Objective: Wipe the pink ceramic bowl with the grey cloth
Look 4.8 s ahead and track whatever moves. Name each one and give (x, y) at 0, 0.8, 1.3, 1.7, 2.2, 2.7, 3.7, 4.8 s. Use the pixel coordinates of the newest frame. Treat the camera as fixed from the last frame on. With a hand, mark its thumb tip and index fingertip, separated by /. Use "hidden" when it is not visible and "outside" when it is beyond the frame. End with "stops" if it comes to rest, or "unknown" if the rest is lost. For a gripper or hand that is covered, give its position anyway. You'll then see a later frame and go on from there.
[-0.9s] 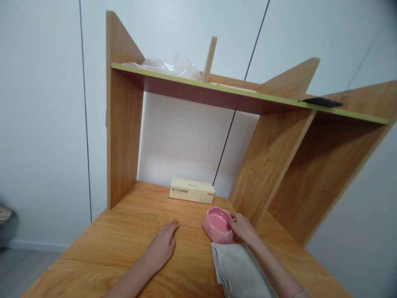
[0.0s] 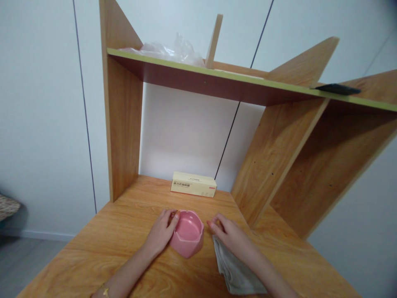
grey cloth: (239, 270) (239, 270) (237, 260) (236, 260) (283, 241) (248, 232) (224, 240) (231, 239)
left hand: (178, 216)/(178, 213) (177, 217)/(179, 221) (176, 218)/(179, 224) (176, 218)/(178, 224) (176, 218)/(178, 226) (176, 217)/(178, 228) (181, 220)/(183, 220) (194, 235)/(185, 212)
right hand: (210, 226)/(210, 230) (242, 281)/(235, 266) (237, 279)/(234, 264) (236, 278)/(234, 266) (316, 221)/(311, 220) (247, 214)/(243, 211) (201, 227)/(195, 222) (205, 229)/(212, 213)

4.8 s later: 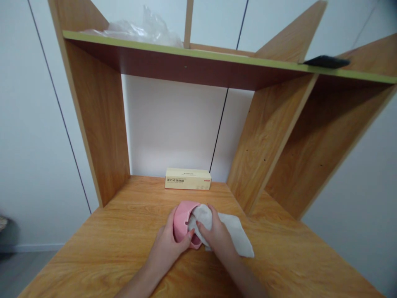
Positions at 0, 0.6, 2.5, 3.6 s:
left hand: (189, 231)/(179, 208) (194, 239)/(184, 209) (168, 217)/(159, 218) (172, 217)/(162, 217)
right hand: (202, 223)/(207, 206) (202, 223)/(207, 207) (204, 220)/(200, 219) unknown

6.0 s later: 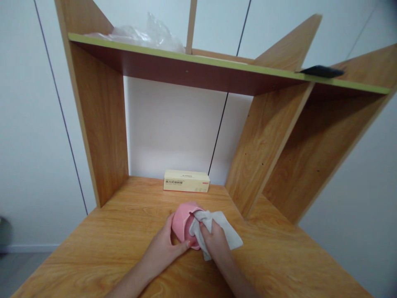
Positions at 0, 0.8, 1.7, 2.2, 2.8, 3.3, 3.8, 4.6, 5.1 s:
grey cloth: (221, 229) (211, 223) (210, 221) (219, 224) (219, 228) (221, 225) (220, 226) stops
left hand: (191, 243)/(183, 214) (191, 243)/(182, 215) (192, 243)/(185, 215) (192, 247)/(185, 213) (193, 244)/(185, 220) (193, 243)/(184, 227) (191, 244)/(185, 225) (191, 246)/(183, 213) (196, 244)/(187, 220)
right hand: (202, 223)/(198, 221) (205, 221)/(207, 208) (203, 222)/(209, 206) (202, 224)/(204, 206) (202, 221)/(199, 219) (204, 222)/(208, 208) (202, 226)/(205, 208) (201, 228)/(205, 206) (201, 220)/(198, 212)

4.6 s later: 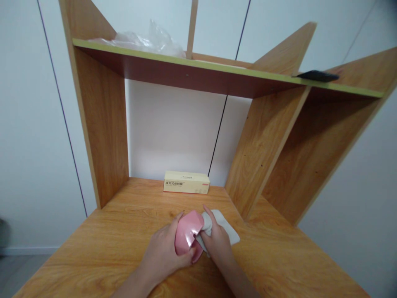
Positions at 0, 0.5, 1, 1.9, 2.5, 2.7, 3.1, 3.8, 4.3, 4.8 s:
pink ceramic bowl: (189, 233) (189, 225) (189, 227) (190, 232) (189, 224) (187, 228) (190, 232) (190, 226) (190, 232) (191, 236)
grey cloth: (219, 226) (218, 229) (220, 227) (220, 226) (218, 230) (208, 225) (211, 225) (218, 229) (210, 226) (211, 225)
right hand: (201, 229)/(205, 207) (201, 221)/(198, 213) (203, 225)/(208, 209) (204, 225)/(203, 210) (202, 223)/(198, 221) (206, 223)/(206, 209) (204, 224)/(207, 208) (203, 223)/(198, 219) (206, 226)/(207, 206) (203, 226)/(208, 204)

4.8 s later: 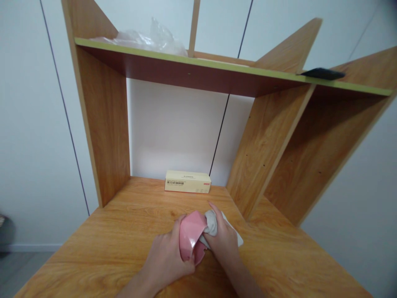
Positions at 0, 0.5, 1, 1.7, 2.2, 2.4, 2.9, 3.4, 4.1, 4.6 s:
pink ceramic bowl: (192, 236) (191, 226) (190, 230) (192, 233) (192, 224) (191, 225) (191, 231) (190, 231) (188, 229) (190, 232)
grey cloth: (212, 225) (224, 230) (211, 224) (222, 226) (215, 228) (209, 228) (222, 228) (223, 229) (209, 225) (211, 225)
left hand: (193, 252)/(186, 216) (196, 245)/(179, 210) (190, 245)/(183, 220) (195, 253)/(185, 219) (198, 252)/(180, 210) (194, 245)/(181, 212) (188, 250)/(184, 217) (193, 245)/(181, 212) (188, 245)/(180, 214) (186, 251)/(182, 214)
right hand: (205, 226)/(209, 204) (206, 223)/(209, 206) (207, 225)/(211, 204) (205, 228)/(205, 209) (203, 221)/(201, 215) (204, 223)/(205, 210) (204, 225)/(206, 209) (205, 225)/(206, 208) (207, 225)/(210, 204) (204, 224)/(211, 203)

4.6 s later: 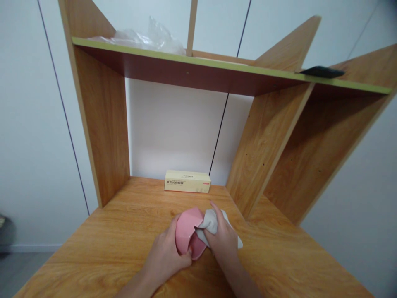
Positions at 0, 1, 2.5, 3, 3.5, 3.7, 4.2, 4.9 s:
grey cloth: (211, 224) (211, 224) (209, 224) (219, 227) (218, 229) (217, 229) (211, 224) (219, 230)
right hand: (204, 224)/(210, 203) (206, 224)/(211, 204) (207, 224)/(208, 206) (203, 224)/(205, 208) (204, 225)/(200, 217) (203, 226)/(201, 217) (207, 225)/(210, 205) (203, 221)/(200, 212)

